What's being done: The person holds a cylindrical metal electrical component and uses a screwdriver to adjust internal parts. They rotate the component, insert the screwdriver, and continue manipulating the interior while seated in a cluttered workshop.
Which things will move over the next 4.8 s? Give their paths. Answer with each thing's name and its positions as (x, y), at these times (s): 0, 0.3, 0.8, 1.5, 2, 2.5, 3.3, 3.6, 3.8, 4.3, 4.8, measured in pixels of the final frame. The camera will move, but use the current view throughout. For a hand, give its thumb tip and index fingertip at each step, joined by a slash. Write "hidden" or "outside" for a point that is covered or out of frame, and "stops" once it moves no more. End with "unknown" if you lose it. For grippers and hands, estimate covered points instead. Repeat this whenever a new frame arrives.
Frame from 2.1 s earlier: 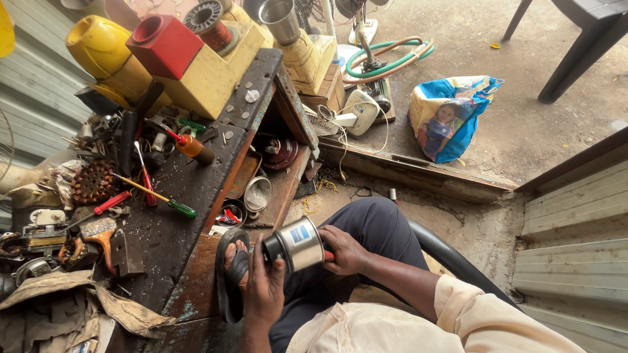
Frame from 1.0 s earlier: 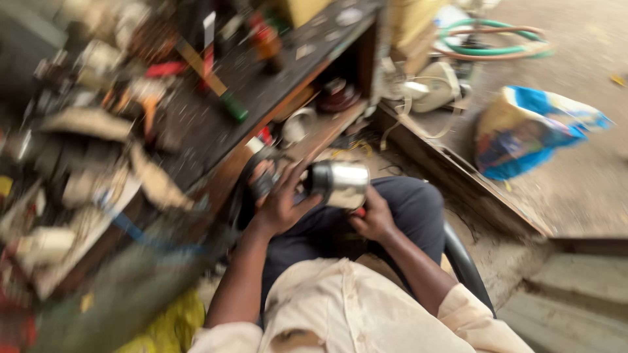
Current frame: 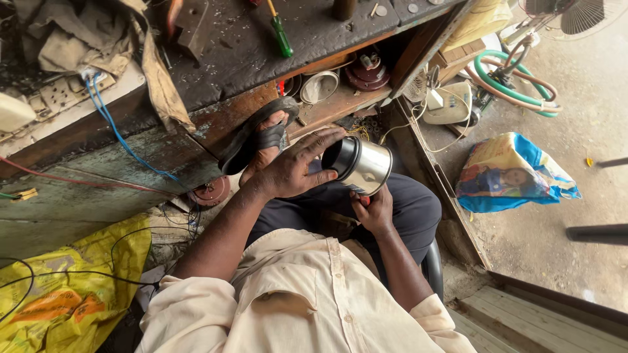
steel mixer jar with black base: (358, 165) (353, 170) (354, 169) (354, 167) (383, 159) (375, 160) (369, 163) (366, 162) (360, 166) (362, 167) (352, 166)
red-handled pliers: (364, 200) (361, 203) (362, 202) (361, 200) (379, 196) (374, 198) (370, 199) stops
left hand: (336, 178)/(340, 132) (339, 154)/(330, 136) (337, 159)/(323, 141) (334, 160)/(324, 149) (363, 186)/(347, 137) (364, 182)/(346, 130) (348, 185)/(354, 137) (353, 171)/(335, 138) (349, 182)/(336, 127) (351, 171)/(337, 134) (349, 167)/(339, 136)
right hand: (355, 196)/(362, 181) (353, 197)/(359, 180) (353, 197)/(360, 182) (354, 198)/(359, 184) (361, 198)/(365, 197) (358, 201)/(359, 196) (357, 205)/(359, 200) (356, 206)/(355, 195) (355, 207)/(353, 195) (359, 209)/(355, 193) (358, 208)/(356, 188)

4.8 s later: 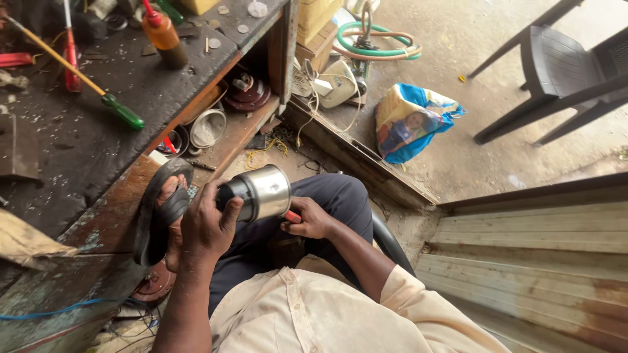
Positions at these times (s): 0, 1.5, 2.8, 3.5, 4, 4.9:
steel mixer jar with black base: (255, 194) (263, 187) (267, 191) (270, 191) (264, 193) (269, 192)
left hand: (246, 201)/(224, 176) (248, 220)/(229, 177) (235, 218)/(248, 201) (237, 219)/(255, 196) (251, 204)/(216, 155) (248, 228)/(246, 182)

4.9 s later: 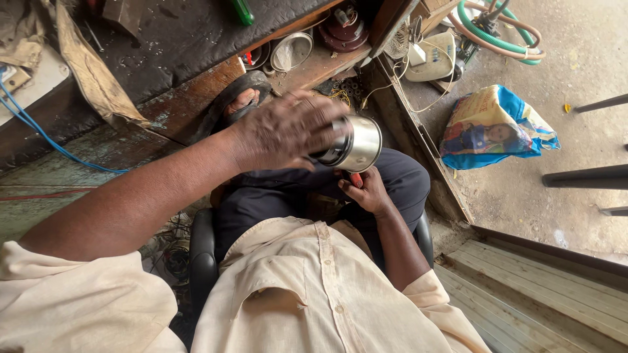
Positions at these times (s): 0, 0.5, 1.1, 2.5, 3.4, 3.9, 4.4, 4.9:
steel mixer jar with black base: (348, 143) (341, 146) (349, 141) (338, 143) (337, 142) (296, 134) (290, 174) (295, 167)
red-handled pliers: (356, 178) (354, 181) (356, 178) (353, 179) (352, 175) (345, 168) (333, 48) hidden
left hand: (319, 168)/(345, 123) (332, 145)/(308, 103) (317, 154)/(339, 144) (323, 154)/(301, 118) (308, 164)/(327, 124) (261, 144)/(255, 116) (247, 160)/(271, 154) (253, 151)/(281, 146)
right hand: (341, 183)/(338, 169) (343, 185)/(338, 171) (341, 182)/(338, 169) (342, 184)/(337, 170) (339, 182)/(336, 169) (336, 178)/(332, 168) (330, 75)/(329, 76) (300, 112)/(298, 87)

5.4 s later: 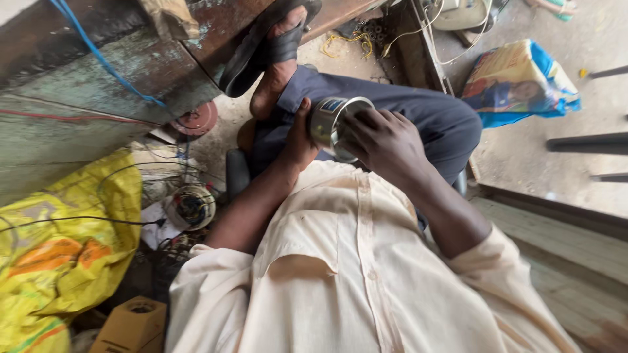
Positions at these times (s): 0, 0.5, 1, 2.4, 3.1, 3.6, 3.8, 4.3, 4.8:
steel mixer jar with black base: (341, 127) (346, 130) (351, 135) (341, 128) (348, 128) (347, 132) (349, 136) (354, 137) (349, 129)
left hand: (302, 101)/(332, 107) (315, 107)/(325, 113) (324, 108)/(332, 121) (311, 100)/(336, 120) (319, 97)/(343, 116) (316, 103)/(346, 117) (321, 111)/(340, 124) (327, 116)/(342, 110) (322, 108)/(335, 104)
right hand: (349, 145)/(350, 125) (352, 134)/(355, 134) (343, 146)/(347, 130) (350, 144)/(339, 126) (355, 135)/(362, 127) (359, 154)/(366, 142) (355, 152)/(359, 139) (358, 140)/(351, 133) (346, 144)/(351, 120)

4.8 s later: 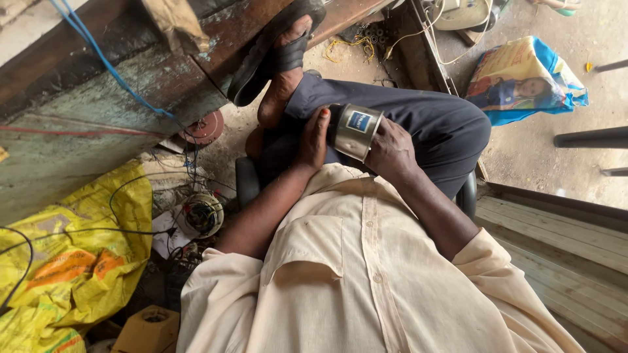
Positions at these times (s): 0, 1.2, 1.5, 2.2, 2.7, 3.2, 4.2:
steel mixer jar with black base: (353, 131) (379, 141) (376, 140) (379, 138) (386, 132) (396, 116) (384, 111)
left hand: (324, 112)/(337, 107) (368, 148)/(370, 102) (380, 128)/(360, 109) (378, 133)/(364, 107) (360, 146)/(382, 89) (383, 114)/(374, 73) (355, 127)/(387, 78)
right hand: (351, 147)/(354, 123) (353, 149)/(356, 123) (353, 149)/(355, 128) (353, 150)/(354, 128) (354, 140)/(355, 113) (386, 115)/(379, 96) (357, 124)/(351, 101)

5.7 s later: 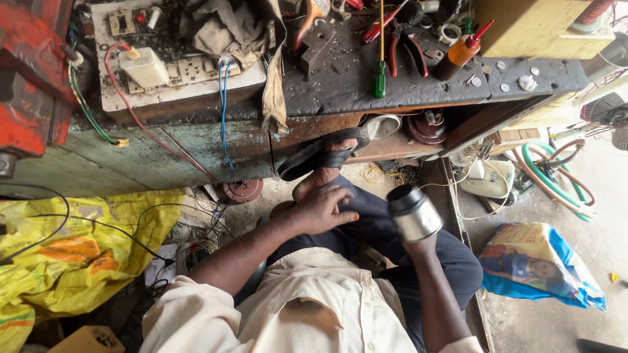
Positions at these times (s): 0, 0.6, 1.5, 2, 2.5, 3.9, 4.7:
steel mixer jar with black base: (414, 213) (416, 209) (413, 213) (412, 216) (393, 193) (359, 191) (355, 194)
green-handled screwdriver: (381, 65) (381, 65) (381, 65) (381, 65) (381, 65) (381, 65) (399, 89)
small red-handled blade tool: (354, 4) hidden hidden (387, 178) (373, 214) (401, 152) hidden
left hand: (359, 216)/(352, 198) (371, 41)/(366, 34) unknown
right hand: (397, 218)/(404, 205) (402, 210)/(405, 200) (397, 213)/(402, 204) (395, 220)/(404, 199) (398, 221)/(415, 195) (412, 184)/(414, 172) (413, 113)/(419, 102)

